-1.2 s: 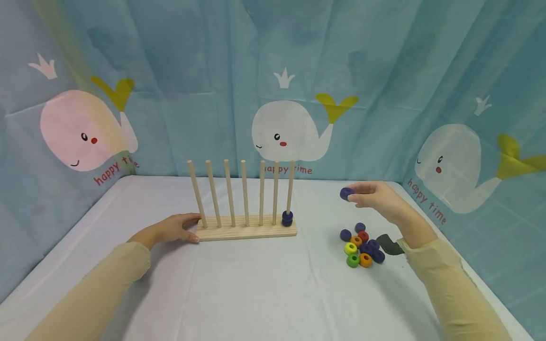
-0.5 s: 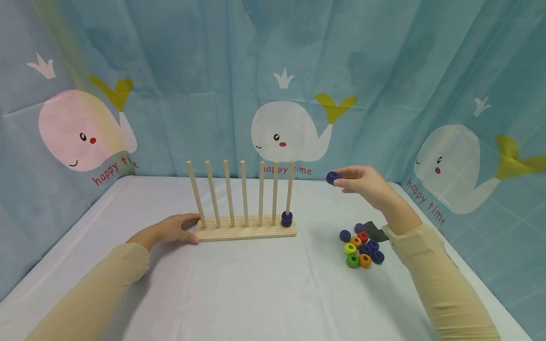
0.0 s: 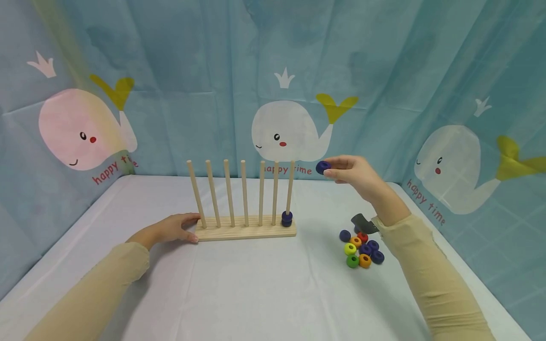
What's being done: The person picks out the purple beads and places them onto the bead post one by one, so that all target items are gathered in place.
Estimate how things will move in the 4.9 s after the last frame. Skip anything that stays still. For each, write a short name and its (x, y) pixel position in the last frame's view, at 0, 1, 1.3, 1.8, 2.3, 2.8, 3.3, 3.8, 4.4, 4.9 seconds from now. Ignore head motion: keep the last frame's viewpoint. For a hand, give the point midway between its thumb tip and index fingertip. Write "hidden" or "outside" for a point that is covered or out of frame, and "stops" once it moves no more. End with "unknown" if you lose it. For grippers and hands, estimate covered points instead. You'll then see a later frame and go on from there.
purple bead: (322, 168) (303, 157) (297, 156) (295, 157) (293, 159) (293, 161) (288, 210) stops
right hand: (319, 169) (298, 157) (293, 156) (290, 158) (289, 160) (289, 161) (295, 162) (309, 165) (335, 174) (351, 185)

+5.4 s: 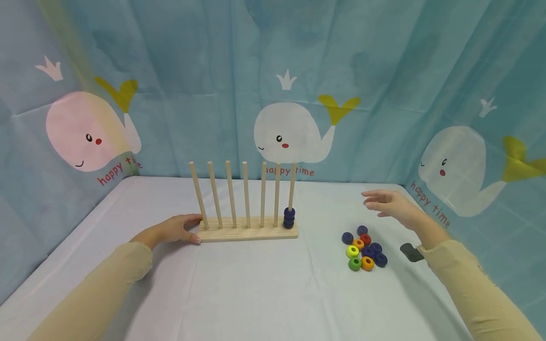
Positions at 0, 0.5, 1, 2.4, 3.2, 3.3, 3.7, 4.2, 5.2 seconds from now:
purple bead: (363, 230) (363, 230) (363, 230) (362, 229) (363, 215) (362, 212) (356, 206) (348, 196) (328, 177)
right hand: (361, 201) (362, 218) (362, 230) (359, 234) (359, 218) (359, 216) (352, 208) (344, 199) (325, 179)

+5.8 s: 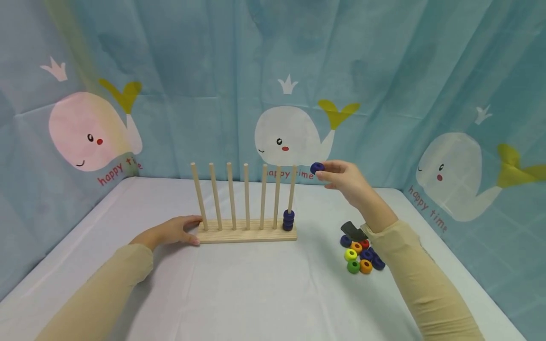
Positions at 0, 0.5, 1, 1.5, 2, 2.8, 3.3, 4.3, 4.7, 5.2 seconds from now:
purple bead: (317, 169) (305, 164) (299, 162) (295, 163) (295, 166) (295, 169) (290, 209) stops
right hand: (312, 170) (301, 166) (294, 164) (290, 164) (289, 166) (290, 169) (307, 170) (341, 189) (356, 205) (365, 224)

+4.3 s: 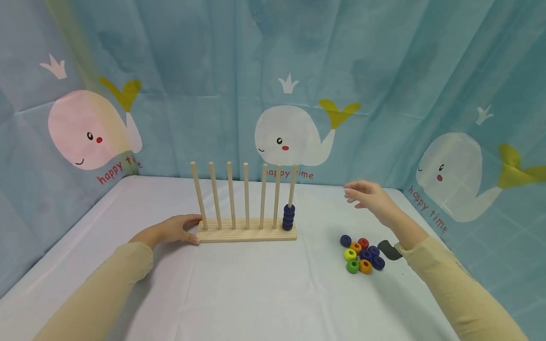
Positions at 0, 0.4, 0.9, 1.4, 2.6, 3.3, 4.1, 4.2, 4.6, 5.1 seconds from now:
purple bead: (374, 251) (374, 251) (374, 251) (374, 251) (375, 251) (376, 249) (380, 231) (379, 229) (373, 223) (364, 212)
right hand: (341, 189) (356, 204) (365, 224) (373, 244) (370, 258) (371, 253) (376, 235) (376, 233) (369, 226) (360, 216)

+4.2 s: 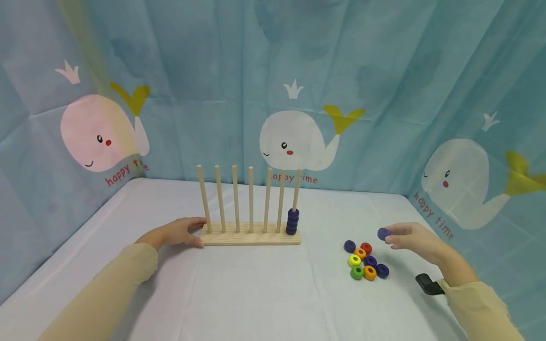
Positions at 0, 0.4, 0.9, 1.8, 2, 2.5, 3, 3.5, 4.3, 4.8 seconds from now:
purple bead: (383, 234) (377, 227) (368, 217) (347, 198) (343, 193) (333, 184) (321, 178) (312, 173) (301, 168) (300, 169)
right hand: (380, 238) (373, 231) (364, 220) (344, 200) (339, 195) (328, 186) (316, 181) (308, 175) (295, 169) (294, 171)

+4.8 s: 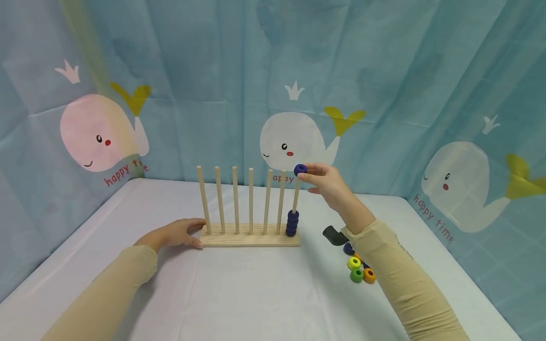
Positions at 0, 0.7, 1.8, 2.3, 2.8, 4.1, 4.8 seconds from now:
purple bead: (300, 170) (300, 172) (295, 208) stops
right hand: (295, 172) (294, 173) (332, 186) (350, 204) (368, 226) (380, 270) (382, 276)

